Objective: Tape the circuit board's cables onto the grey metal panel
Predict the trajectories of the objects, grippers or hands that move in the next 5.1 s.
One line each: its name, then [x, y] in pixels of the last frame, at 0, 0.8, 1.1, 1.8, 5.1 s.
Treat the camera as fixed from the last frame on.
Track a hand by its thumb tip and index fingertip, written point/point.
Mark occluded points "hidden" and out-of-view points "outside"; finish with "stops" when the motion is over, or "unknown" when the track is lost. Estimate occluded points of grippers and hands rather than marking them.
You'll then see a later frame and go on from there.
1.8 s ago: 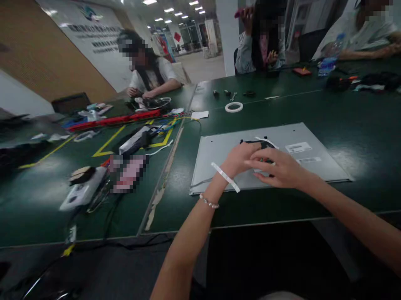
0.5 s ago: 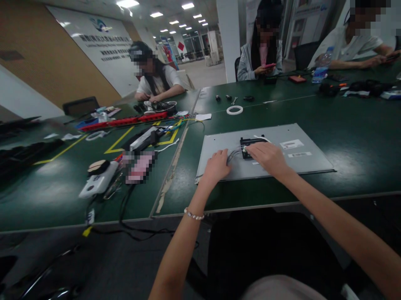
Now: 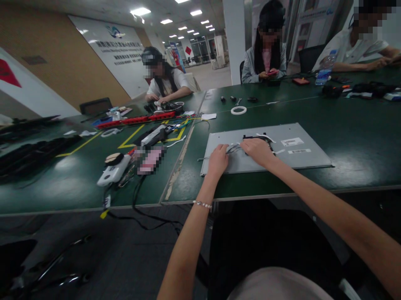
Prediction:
white tape strip: [233, 148] [235, 148] [238, 152] hidden [230, 138]
left hand: [225, 155]/[230, 146] [230, 157]/[238, 149] [235, 153]/[236, 147] [238, 155]/[235, 148] [230, 190]/[243, 202]
right hand: [245, 148]/[243, 148] [240, 157]/[239, 155] [238, 162]/[238, 158] [242, 170]/[239, 164] [280, 172]/[278, 149]

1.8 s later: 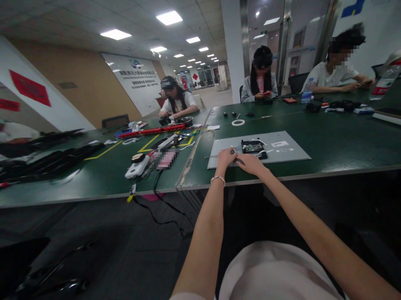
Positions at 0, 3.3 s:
left hand: [236, 153]/[234, 148] [227, 165]/[236, 175]
right hand: [238, 162]/[236, 159] [269, 164]/[267, 148]

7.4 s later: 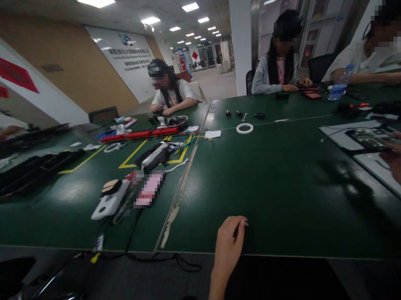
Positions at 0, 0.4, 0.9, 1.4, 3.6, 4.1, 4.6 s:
circuit board in black bracket with cables: hidden [287, 171] [271, 171] [266, 171] stops
white tape strip: hidden hidden hidden hidden [336, 146] [242, 190] [243, 191]
left hand: [243, 222]/[249, 224] [243, 222]/[249, 224] [243, 222]/[249, 224] [252, 190]/[253, 182] [265, 187]/[260, 170] [257, 186]/[259, 172] [260, 185]/[259, 171]

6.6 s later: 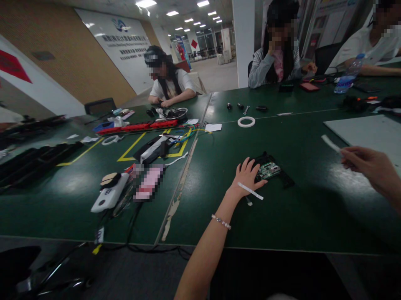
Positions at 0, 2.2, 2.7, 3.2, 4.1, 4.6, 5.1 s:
grey metal panel: [380, 147] [380, 147] [380, 147] [380, 147] [380, 147] [377, 146] [362, 150]
white tape strip: [332, 144] [249, 183] stops
white tape strip: hidden hidden [345, 142] [247, 176] [254, 174] stops

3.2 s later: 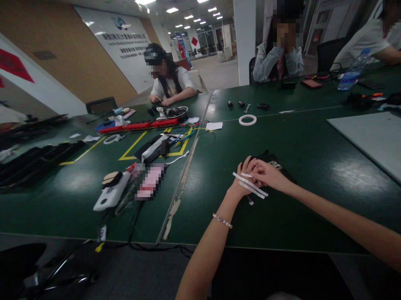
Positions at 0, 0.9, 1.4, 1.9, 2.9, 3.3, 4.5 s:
grey metal panel: [381, 144] [381, 144] [381, 144] [366, 148] [323, 160] [294, 166] [280, 169]
right hand: [252, 175]/[249, 167] [311, 154]/[313, 144] [385, 150]/[400, 152] unknown

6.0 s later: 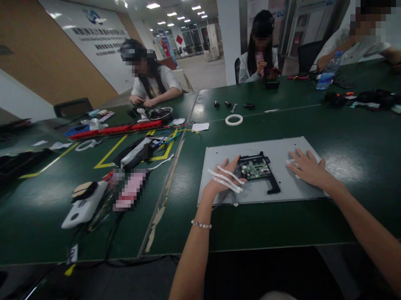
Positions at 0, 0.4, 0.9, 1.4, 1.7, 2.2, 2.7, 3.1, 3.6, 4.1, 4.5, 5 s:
white tape strip: [230, 174] [230, 174] [230, 174] [230, 174] [230, 174] [227, 168] [258, 144] [252, 155] [258, 156] stops
left hand: [246, 183]/[240, 158] [246, 183]/[241, 160] [242, 178]/[234, 155] [250, 181]/[242, 152] [248, 171]/[239, 149] [245, 172]/[242, 151] [251, 169]/[250, 156] [251, 168]/[253, 158] [253, 161]/[256, 155] [257, 164]/[256, 155] stops
right hand: [290, 164]/[291, 153] [290, 165]/[290, 153] [285, 165]/[285, 153] [284, 163]/[283, 153] [266, 161]/[261, 158] [240, 172]/[241, 173] [266, 149]/[268, 151] [261, 156]/[262, 159] [262, 156]/[262, 159] [266, 158]/[265, 155] [267, 158]/[267, 156] [274, 160]/[274, 156]

